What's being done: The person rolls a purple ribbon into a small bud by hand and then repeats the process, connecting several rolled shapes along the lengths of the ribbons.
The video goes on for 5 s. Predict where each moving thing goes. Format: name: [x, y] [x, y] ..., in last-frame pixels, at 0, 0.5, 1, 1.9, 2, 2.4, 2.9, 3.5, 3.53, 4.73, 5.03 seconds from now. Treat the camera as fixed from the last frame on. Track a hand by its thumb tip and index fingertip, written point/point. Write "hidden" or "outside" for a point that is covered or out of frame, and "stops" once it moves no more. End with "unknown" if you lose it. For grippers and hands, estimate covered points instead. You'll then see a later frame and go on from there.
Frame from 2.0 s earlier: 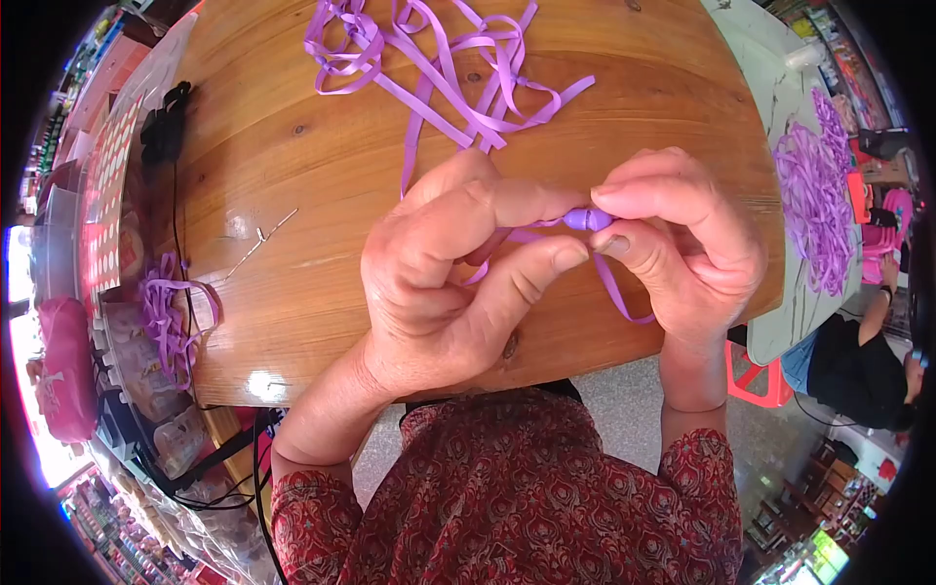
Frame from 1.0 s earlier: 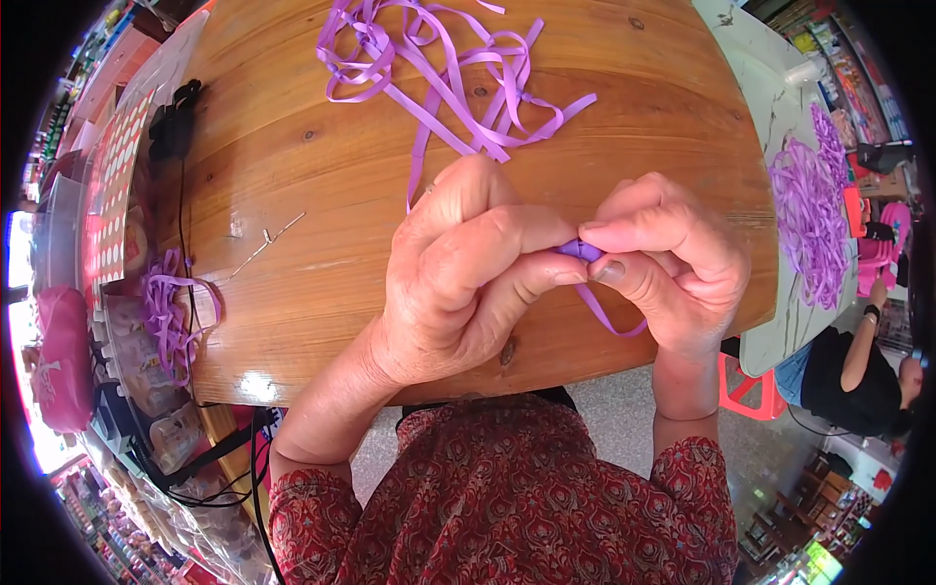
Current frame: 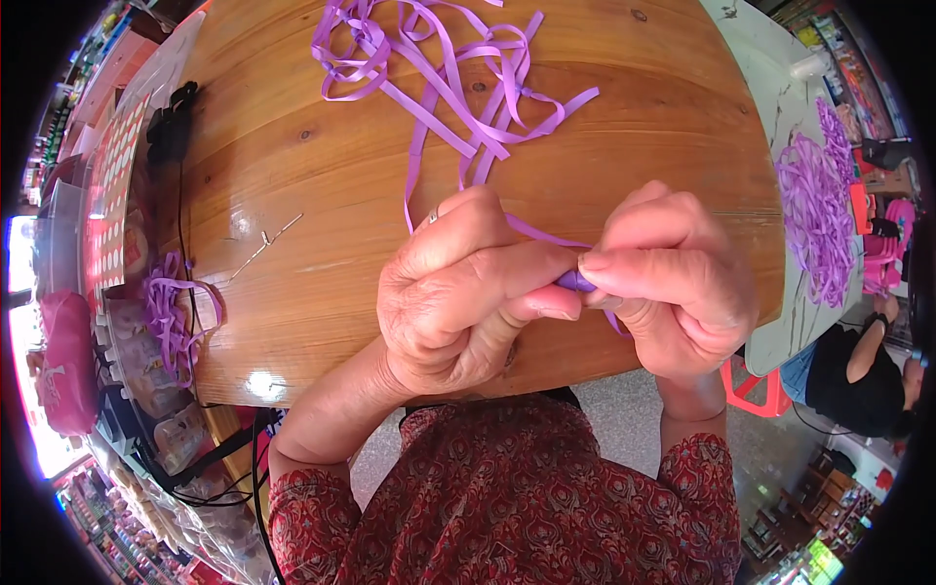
purple ribbon with bud-shaped clasp: [576, 281] [584, 313] [588, 291] [596, 281] [598, 287] [604, 298] [593, 245] [592, 264] [594, 264] [588, 265] [593, 273]
left hand: [578, 315]/[573, 260] [583, 348]/[588, 295] [588, 317]/[586, 283] [590, 301]/[586, 263] [591, 307]/[586, 269] [603, 317]/[597, 285] [571, 252]/[577, 216] [583, 280]/[575, 249] [581, 280]/[575, 248] [580, 282]/[577, 253] [586, 289]/[579, 272]
right hand: [583, 305]/[591, 270] [580, 329]/[595, 294] [576, 296]/[598, 269] [582, 300]/[609, 257] [586, 308]/[611, 265] [597, 329]/[623, 288] [600, 254]/[607, 224] [592, 260]/[605, 235] [593, 264]/[607, 239] [595, 281]/[607, 253] [589, 289]/[609, 259]

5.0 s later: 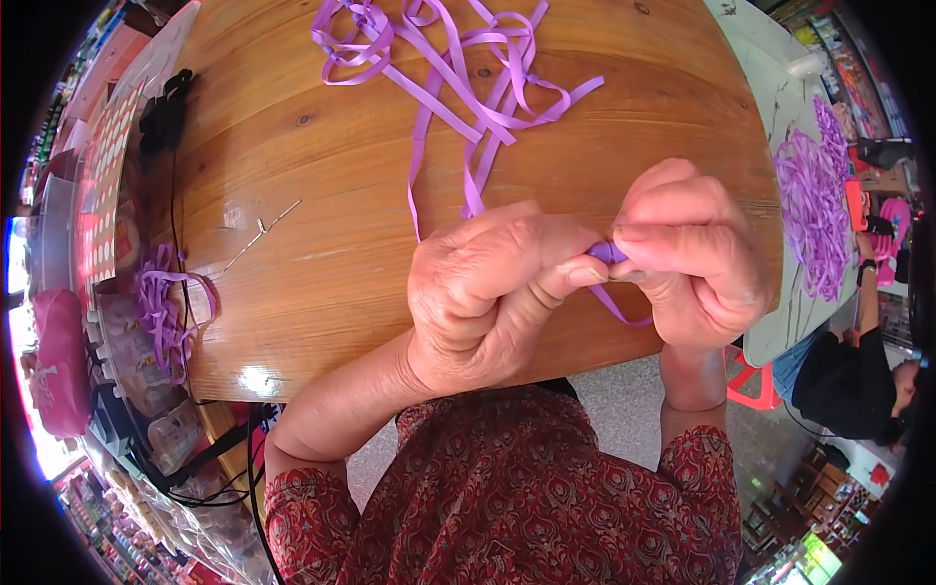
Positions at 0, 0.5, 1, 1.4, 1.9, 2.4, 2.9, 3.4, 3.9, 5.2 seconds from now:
purple ribbon with bud-shaped clasp: [607, 254] [611, 270] [610, 300] [592, 237] [582, 210] [596, 212] [582, 195] [596, 215] [590, 233] [585, 208]
left hand: [599, 271]/[591, 254] [605, 291]/[606, 268] [610, 315]/[606, 296] [566, 243]/[593, 251] [543, 201]/[580, 222] [568, 220]/[579, 212] [567, 207]/[570, 197] [580, 242]/[582, 223] [571, 235]/[573, 215] [563, 226]/[567, 198]
right hand: [603, 271]/[625, 240] [591, 290]/[620, 266] [576, 315]/[613, 293] [593, 249]/[594, 210] [596, 221]/[587, 183] [597, 216]/[600, 169] [598, 203]/[608, 177] [613, 220]/[621, 198] [597, 238]/[609, 218] [590, 224]/[605, 187]

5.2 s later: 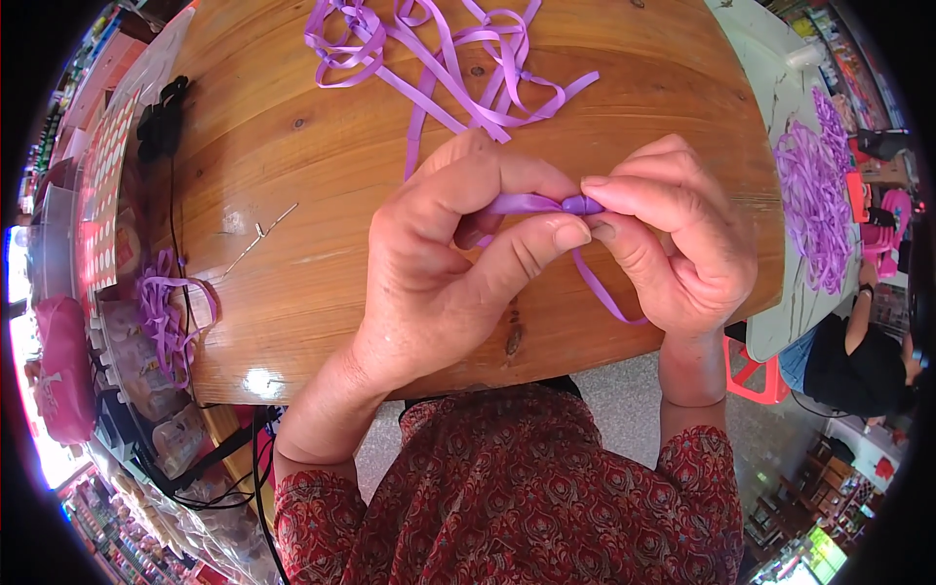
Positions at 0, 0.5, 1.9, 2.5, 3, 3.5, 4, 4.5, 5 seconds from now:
purple ribbon with bud-shaped clasp: [581, 206] [583, 223] [576, 252] [567, 194] [574, 223] [861, 172] hidden hidden hidden
purple ribbon with small beads: [521, 121] [521, 121] [521, 121] [521, 121] [521, 121] [521, 121] [521, 121] [515, 123] [598, 81]
left hand: [559, 225]/[562, 196] [568, 242]/[565, 212] [584, 233]/[577, 229] [494, 137]/[560, 185] [451, 112]/[450, 86] [504, 149]/[506, 137] [388, 87]/[391, 82] [399, 78]/[399, 75] [417, 79]/[416, 76]
right hand: [585, 223]/[600, 185] [594, 226]/[602, 201] [579, 239]/[591, 202] [580, 207]/[576, 162] [606, 225]/[599, 209] [896, 213]/[898, 200] [704, 137]/[702, 121] [541, 75]/[547, 66] [766, 25]/[753, 10]

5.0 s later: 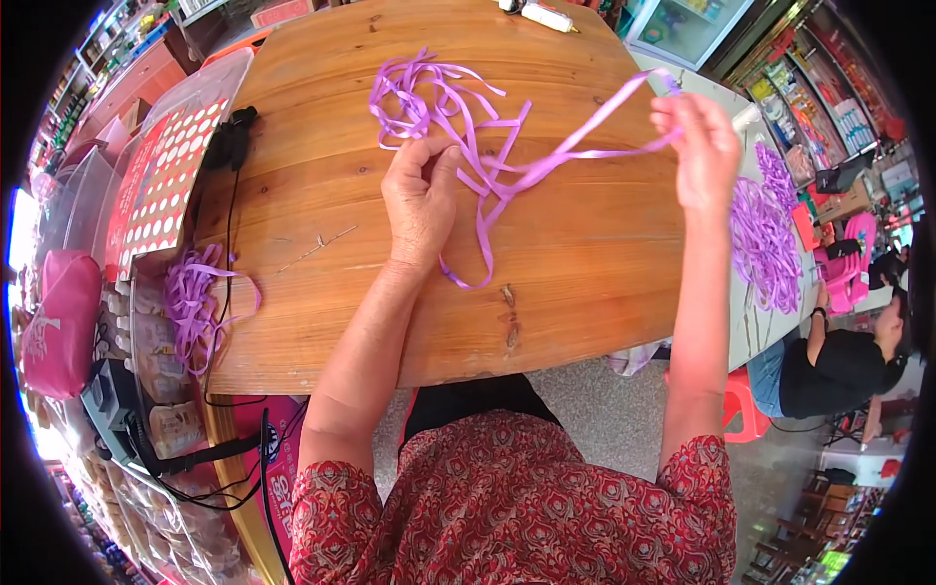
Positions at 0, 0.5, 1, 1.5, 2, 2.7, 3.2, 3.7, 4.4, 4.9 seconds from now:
purple ribbon with small beads: [563, 155] [537, 188] [502, 157] [472, 205] [483, 196] [502, 205] [495, 191] [488, 201] stops
left hand: [455, 152]/[454, 150] [543, 212]/[541, 170] [472, 161]/[466, 152] [559, 232]/[561, 205] [533, 212]/[529, 212] [533, 214]/[533, 207] [550, 228]/[562, 192] [564, 247]/[558, 248] [560, 237]/[561, 230] [551, 234]/[548, 231]
right hand: [670, 103]/[663, 95] [560, 182]/[556, 173] [621, 198]/[616, 188] [558, 236]/[559, 225] [592, 232]/[592, 216] [610, 252]/[589, 245] [605, 236]/[580, 214] [595, 249]/[589, 235] [581, 242]/[564, 212] [558, 241]/[557, 217]

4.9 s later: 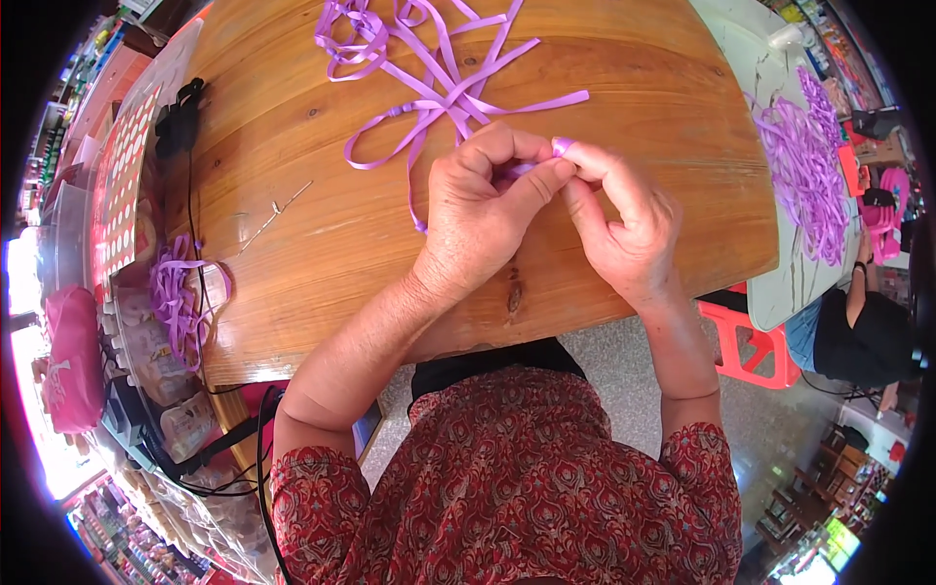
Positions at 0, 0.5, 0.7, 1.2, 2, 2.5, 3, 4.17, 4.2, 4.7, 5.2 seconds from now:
left hand: [560, 165]/[556, 161] [556, 162]/[558, 160] [547, 161]/[546, 159] [547, 154]/[540, 154] [552, 163]/[558, 145] [547, 159]/[554, 147] [565, 177]/[561, 162] [561, 174]/[563, 167] [561, 176]/[564, 170] [568, 196]/[566, 197] [572, 197]/[572, 196]
right hand: [570, 173]/[565, 142] [577, 177]/[570, 135] [587, 170]/[568, 139] [573, 166]/[577, 124] [584, 149]/[571, 147] [587, 156]/[584, 138] [590, 166]/[590, 155] [574, 197]/[570, 146] [577, 197]/[573, 149] [615, 201]/[616, 184] [617, 197]/[614, 179]

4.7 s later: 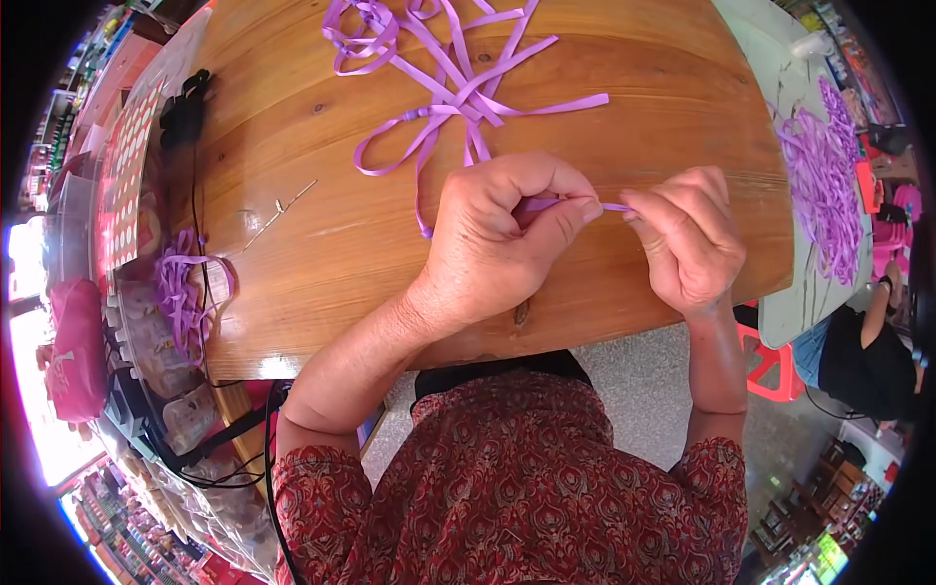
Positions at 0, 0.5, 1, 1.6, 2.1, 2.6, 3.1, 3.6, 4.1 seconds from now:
purple ribbon with small beads: [477, 143] [478, 143] [380, 115] [442, 88] [529, 117] [426, 146] [424, 112] [431, 109] [431, 128]
left hand: [584, 209]/[582, 209] [589, 210]/[589, 209] [194, 100]/[206, 84] [176, 109]/[111, 129] [545, 120]/[551, 130] [583, 148]/[582, 108] [547, 141]/[546, 144] [546, 146]/[544, 140] [563, 156]/[569, 141]
right hand: [633, 216]/[636, 198] [636, 211]/[634, 192] [475, 106]/[461, 83] [528, 47]/[529, 45] [596, 110]/[594, 86] [592, 149]/[594, 130] [600, 148]/[590, 118] [593, 190]/[585, 171] [601, 162]/[581, 122]

